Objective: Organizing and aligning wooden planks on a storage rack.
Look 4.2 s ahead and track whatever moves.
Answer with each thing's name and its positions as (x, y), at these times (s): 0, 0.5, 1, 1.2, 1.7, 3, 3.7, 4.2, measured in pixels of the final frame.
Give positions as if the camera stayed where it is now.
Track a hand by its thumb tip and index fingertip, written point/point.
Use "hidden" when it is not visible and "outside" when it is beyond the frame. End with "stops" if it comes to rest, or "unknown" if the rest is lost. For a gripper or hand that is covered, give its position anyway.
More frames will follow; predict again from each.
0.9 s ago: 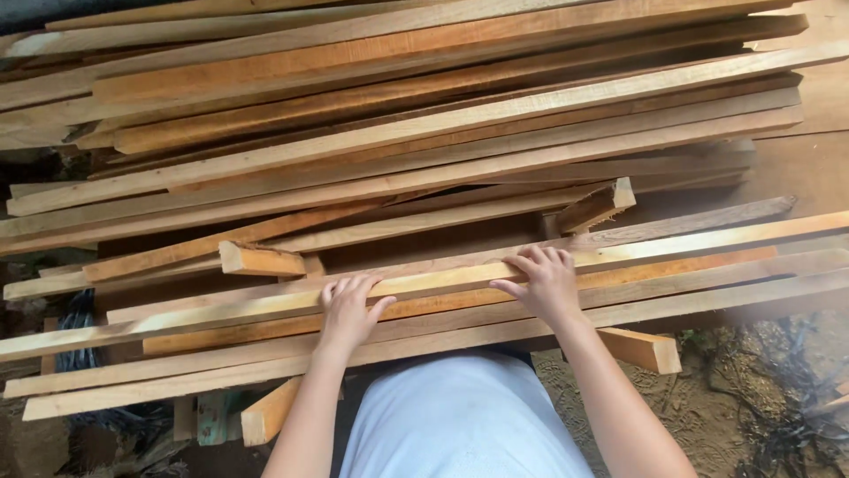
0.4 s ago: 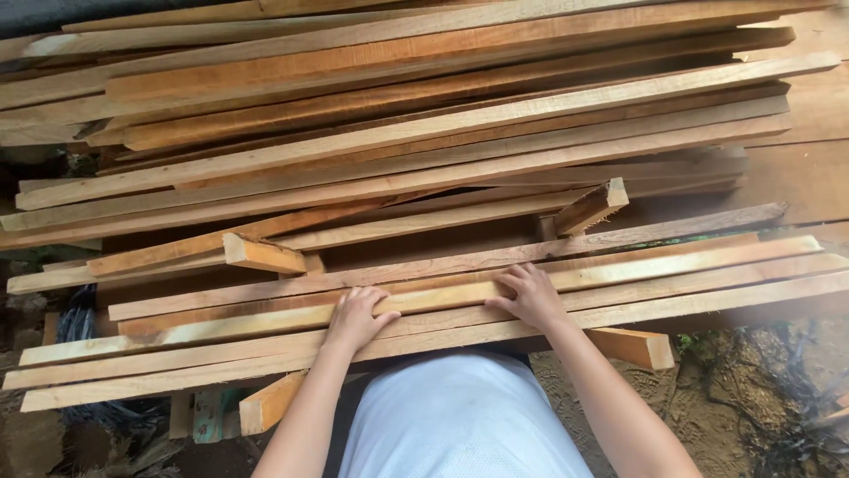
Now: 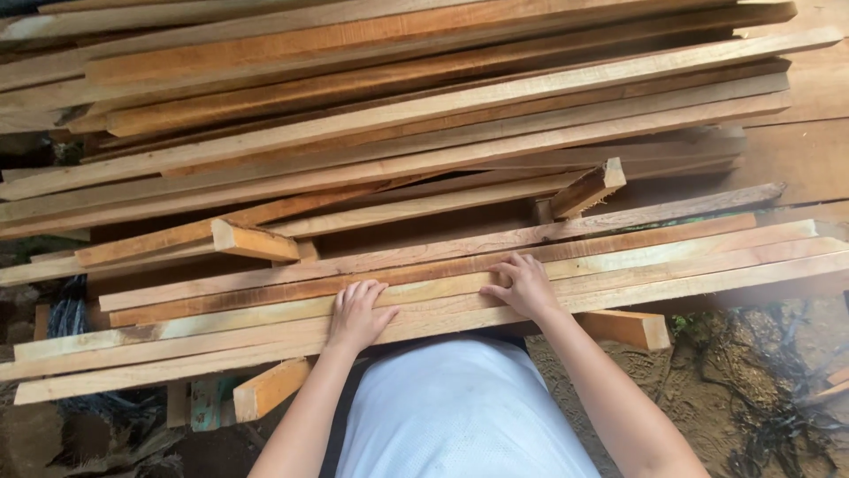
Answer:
left hand: (397, 310)/(386, 286) (397, 310)/(390, 289) (399, 313)/(391, 291) (399, 312)/(393, 287) (400, 314)/(396, 288) (404, 318)/(396, 290) (417, 315)/(395, 281) (407, 286)/(398, 279)
right hand: (483, 291)/(490, 272) (486, 295)/(494, 274) (476, 297)/(484, 276) (465, 295)/(473, 274) (464, 296)/(479, 278) (462, 295)/(470, 278) (456, 291)/(468, 274) (458, 275)/(468, 261)

